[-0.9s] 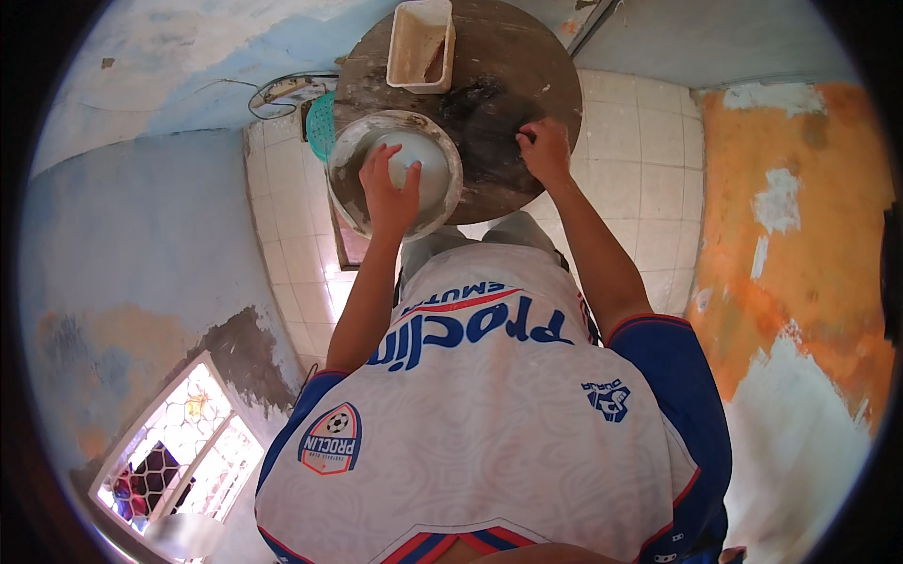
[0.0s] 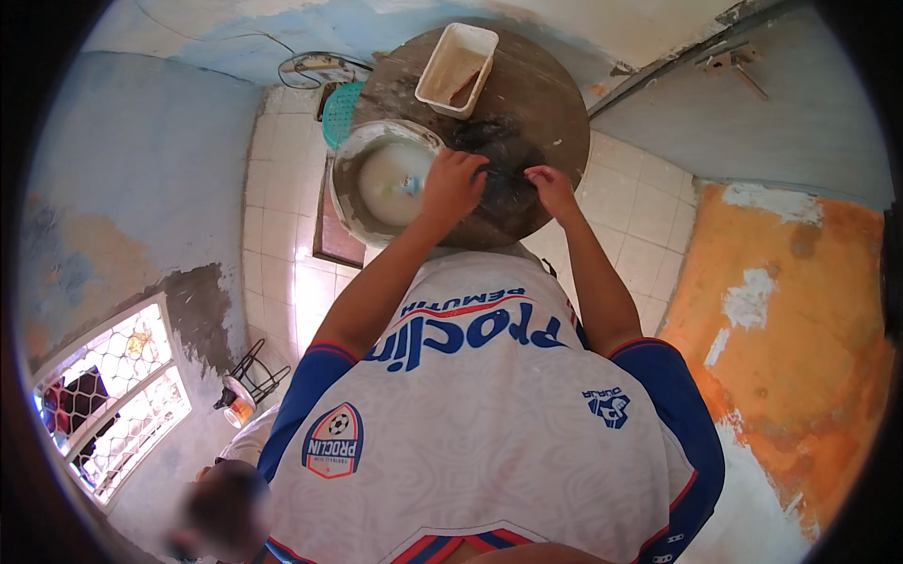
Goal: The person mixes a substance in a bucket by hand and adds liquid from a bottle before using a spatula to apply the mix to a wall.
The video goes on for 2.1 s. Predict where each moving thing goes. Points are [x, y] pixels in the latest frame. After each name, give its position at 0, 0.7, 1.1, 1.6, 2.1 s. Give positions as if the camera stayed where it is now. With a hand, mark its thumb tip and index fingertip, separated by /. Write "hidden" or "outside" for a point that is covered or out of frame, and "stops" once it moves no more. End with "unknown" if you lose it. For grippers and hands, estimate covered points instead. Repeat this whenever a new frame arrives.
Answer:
left hand: [481, 177]/[484, 164] [504, 182]/[499, 174] [510, 185]/[503, 178] [513, 185]/[508, 180] [502, 190]/[498, 186]
right hand: [529, 176]/[527, 173] [520, 180]/[521, 166] [523, 185]/[526, 179] [528, 178]/[531, 176] [523, 175]/[515, 156]

